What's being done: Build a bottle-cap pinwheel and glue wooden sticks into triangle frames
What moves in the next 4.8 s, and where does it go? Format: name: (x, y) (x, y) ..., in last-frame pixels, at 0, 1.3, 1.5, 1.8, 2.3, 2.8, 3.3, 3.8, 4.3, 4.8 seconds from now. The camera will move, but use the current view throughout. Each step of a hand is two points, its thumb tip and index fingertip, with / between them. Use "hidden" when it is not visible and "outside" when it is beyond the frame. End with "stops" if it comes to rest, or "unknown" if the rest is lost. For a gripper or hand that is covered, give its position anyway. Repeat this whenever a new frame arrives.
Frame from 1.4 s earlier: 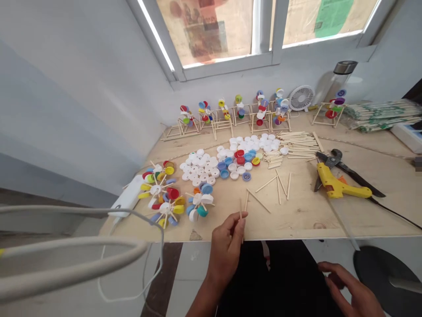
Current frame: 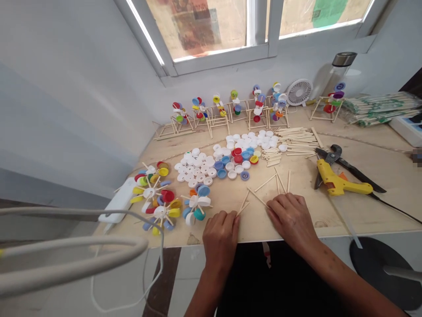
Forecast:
thin wooden stick: (241, 210) (256, 211) (253, 213) (251, 215) (250, 214) (253, 212) (256, 210) (257, 211) (256, 210) (255, 208)
left hand: (236, 217)/(236, 217) (247, 221)/(247, 212) (243, 225)/(244, 215) (242, 223)/(244, 214) (241, 221)/(243, 214) (242, 218)/(245, 216) (242, 217)/(245, 216) (242, 217)/(246, 216) (241, 216)/(245, 216) (239, 215)/(243, 217)
right hand: (269, 207)/(268, 209) (275, 213)/(270, 208) (268, 212)/(263, 210) (259, 212)/(256, 212) (260, 210)/(258, 212) (259, 211)/(258, 212) (268, 211)/(265, 209) (270, 210)/(263, 205) stops

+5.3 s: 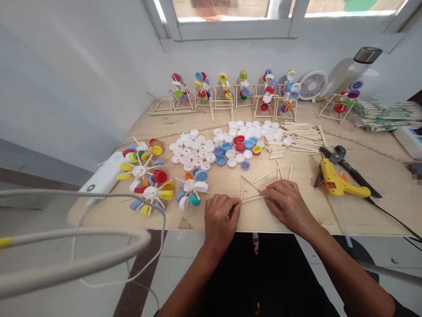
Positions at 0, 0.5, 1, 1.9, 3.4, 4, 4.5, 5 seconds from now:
right hand: (268, 198)/(261, 197) (268, 197)/(261, 198) (266, 197)/(262, 199) (267, 196)/(261, 197) (284, 194)/(277, 188) (350, 197)/(342, 181) (340, 189)/(334, 176) unknown

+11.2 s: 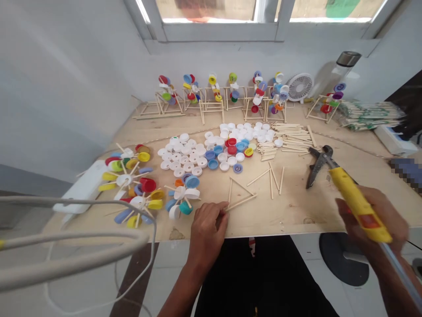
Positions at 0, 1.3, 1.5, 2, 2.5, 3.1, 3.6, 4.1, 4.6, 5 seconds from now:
yellow hot glue gun: (357, 203) (321, 190) (321, 190) (321, 190) (321, 190) (321, 190) (321, 190) (331, 190) (331, 190) (318, 200)
left hand: (225, 215)/(230, 207) (221, 214)/(229, 208) (219, 209)/(230, 204) (223, 202)/(235, 198) (227, 204)/(235, 204) (225, 203)/(234, 199) (228, 202)/(234, 201) (229, 206)/(235, 204) (232, 213)/(238, 213) (228, 212)/(234, 209)
right hand: (337, 206)/(344, 195) (321, 200)/(315, 185) (264, 212)/(257, 206) (241, 200)/(238, 203) (242, 199)/(241, 202) (251, 197)/(247, 197) (285, 205)/(278, 199) (343, 197)/(336, 184) (331, 195)/(326, 180) unknown

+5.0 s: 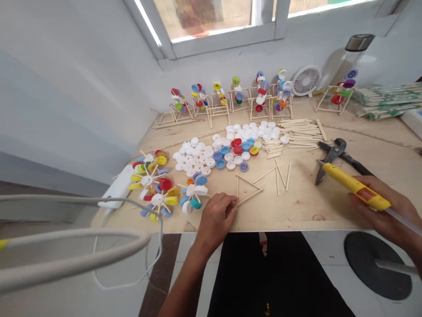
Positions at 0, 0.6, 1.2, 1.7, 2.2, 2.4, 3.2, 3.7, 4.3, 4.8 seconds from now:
yellow hot glue gun: (320, 194) (278, 218) (261, 212) (259, 212) (258, 212) (258, 212) (256, 211) (256, 211) (263, 211) (265, 209)
blue, white and teal bottle-cap pinwheel: (193, 193) (193, 193) (197, 185) stops
left hand: (234, 208)/(240, 204) (232, 203)/(238, 204) stops

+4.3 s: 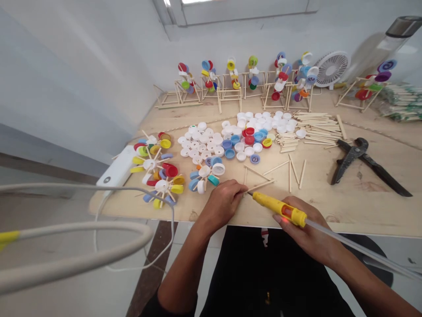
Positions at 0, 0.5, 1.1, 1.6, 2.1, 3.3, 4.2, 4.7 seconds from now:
yellow hot glue gun: (282, 210) (288, 208) (383, 202) (375, 171) (369, 176) stops
right hand: (278, 215)/(282, 218) (286, 217)/(286, 216) (362, 204)/(363, 188) (376, 177)/(374, 167) (374, 183)/(371, 167) (259, 187)/(257, 189) (261, 184)/(258, 186) (278, 183)/(275, 182)

